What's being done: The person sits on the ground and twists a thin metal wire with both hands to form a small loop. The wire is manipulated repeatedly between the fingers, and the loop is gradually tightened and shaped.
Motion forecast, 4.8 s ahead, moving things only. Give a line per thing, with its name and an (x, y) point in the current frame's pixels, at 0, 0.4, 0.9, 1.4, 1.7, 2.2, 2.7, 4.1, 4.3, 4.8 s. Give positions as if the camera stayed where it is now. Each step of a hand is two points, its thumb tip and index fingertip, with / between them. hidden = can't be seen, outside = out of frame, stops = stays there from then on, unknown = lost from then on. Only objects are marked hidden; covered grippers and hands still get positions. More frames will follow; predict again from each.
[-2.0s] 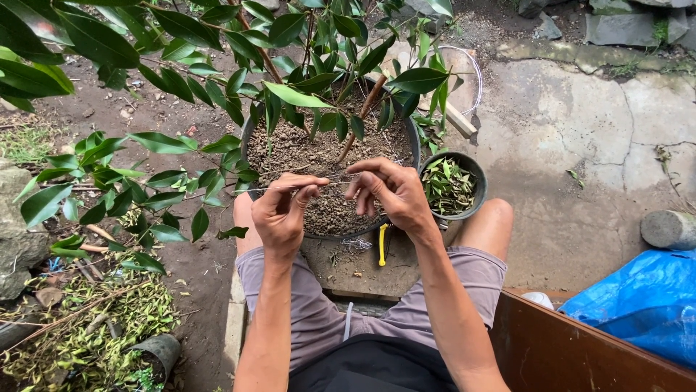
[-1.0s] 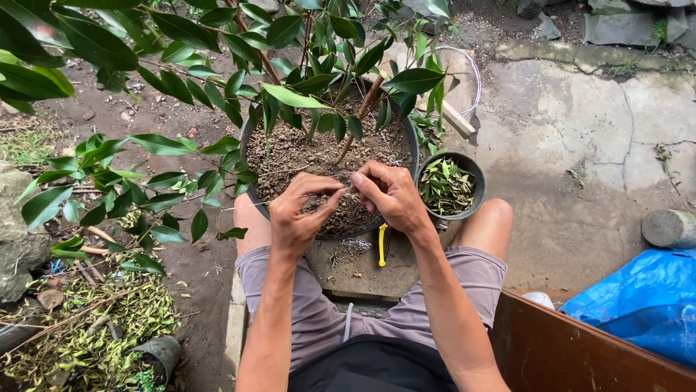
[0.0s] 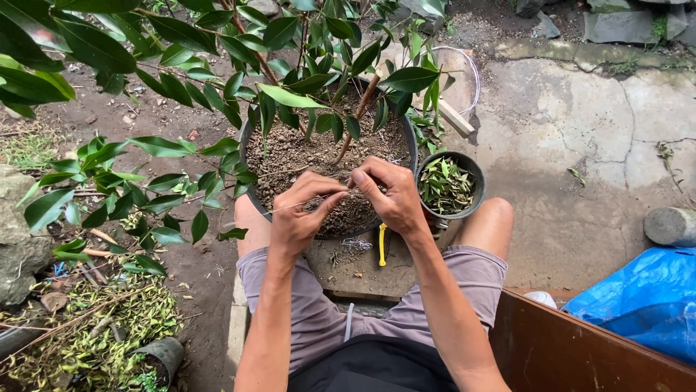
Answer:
left hand: (344, 195)/(346, 192) (343, 192)/(344, 188) (332, 189)/(331, 186) (336, 192)/(333, 189) (331, 186)/(327, 185) (330, 186)/(326, 189) (326, 183)/(323, 186) (332, 185)/(333, 180) stops
right hand: (355, 168)/(354, 189) (353, 173)/(347, 170) (337, 186)/(334, 175) (345, 190)/(347, 184) (338, 187)/(335, 178) (335, 191)/(341, 187) (340, 184)/(341, 185) (347, 182)/(340, 181) (345, 183)/(338, 183) (342, 181)/(340, 176)

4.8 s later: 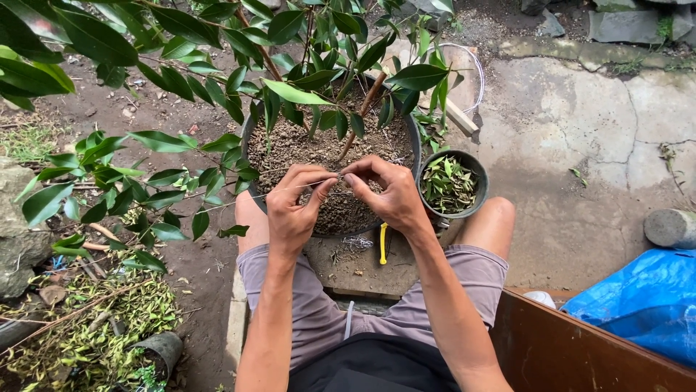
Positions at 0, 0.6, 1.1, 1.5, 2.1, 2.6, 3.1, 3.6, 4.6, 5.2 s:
thin metal wire: (315, 183) (315, 192) (318, 179) (319, 175) (321, 176) (321, 174) (318, 175) (328, 174) (330, 178) (323, 182)
left hand: (331, 179)/(335, 177) (334, 181)/(339, 176) (321, 177)/(330, 175) (292, 174)/(306, 176) (302, 178)/(309, 175) (316, 179)/(317, 177) (296, 171)/(302, 175) (330, 177)/(334, 173) (322, 174)/(328, 180) (301, 168)/(315, 182)
right hand: (346, 178)/(343, 173) (348, 179)/(347, 173) (344, 180)/(339, 175) (342, 187)/(334, 181) (340, 179)/(347, 172) (338, 174)/(348, 174) (339, 171)/(338, 171) (342, 177)/(336, 174) (344, 181)/(333, 181) (343, 188)/(330, 184)

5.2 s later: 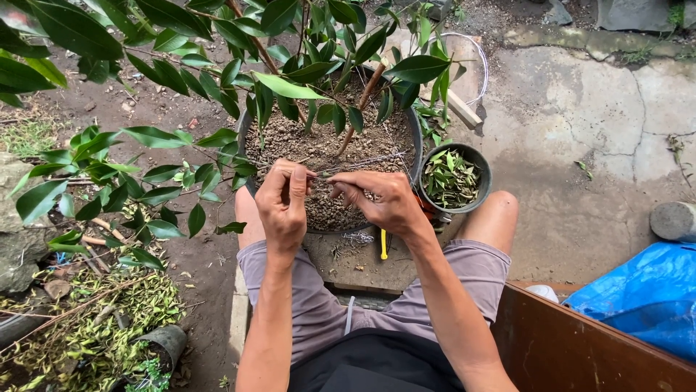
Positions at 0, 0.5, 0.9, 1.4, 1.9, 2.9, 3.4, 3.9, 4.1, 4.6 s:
thin metal wire: (321, 180) (317, 184) (317, 180) (312, 185) (310, 189) (334, 174) (332, 172) (331, 174) (333, 176) (335, 179)
left hand: (298, 167)/(313, 180) (294, 168)/(306, 184) (295, 166)/(307, 183) (289, 167)/(306, 184) (286, 168)/(300, 185) (330, 176)/(330, 172) (327, 174)/(326, 170) (324, 172)/(326, 176) (326, 173)/(327, 177) (328, 176)/(330, 181)
right hand: (341, 186)/(328, 182) (339, 194)/(324, 188) (337, 185)/(325, 180) (337, 191)/(322, 186) (333, 195)/(320, 188) (344, 182)/(339, 177) (343, 179)/(337, 174) (342, 184)/(338, 180) (343, 187)/(341, 183) (343, 193)/(344, 192)

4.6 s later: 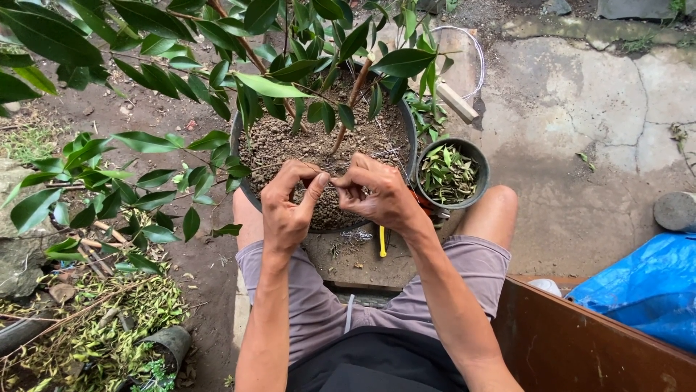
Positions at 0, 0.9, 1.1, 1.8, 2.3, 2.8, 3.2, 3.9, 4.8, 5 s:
left hand: (322, 174)/(324, 180) (315, 167)/(318, 175) (316, 169)/(318, 176) (316, 170)/(321, 174) (312, 168)/(316, 175) (318, 169)/(321, 177) (319, 171)/(322, 179) (317, 172)/(321, 178) (311, 170)/(314, 178) (303, 167)/(309, 175)
right hand: (338, 191)/(339, 191) (333, 186)/(334, 183) (335, 188)/(337, 186) (332, 184)/(327, 177) (330, 187)/(327, 180) (334, 187)/(334, 184) (335, 189)/(337, 188) (330, 181)/(322, 176) (328, 187)/(324, 183) (328, 189)/(326, 185)

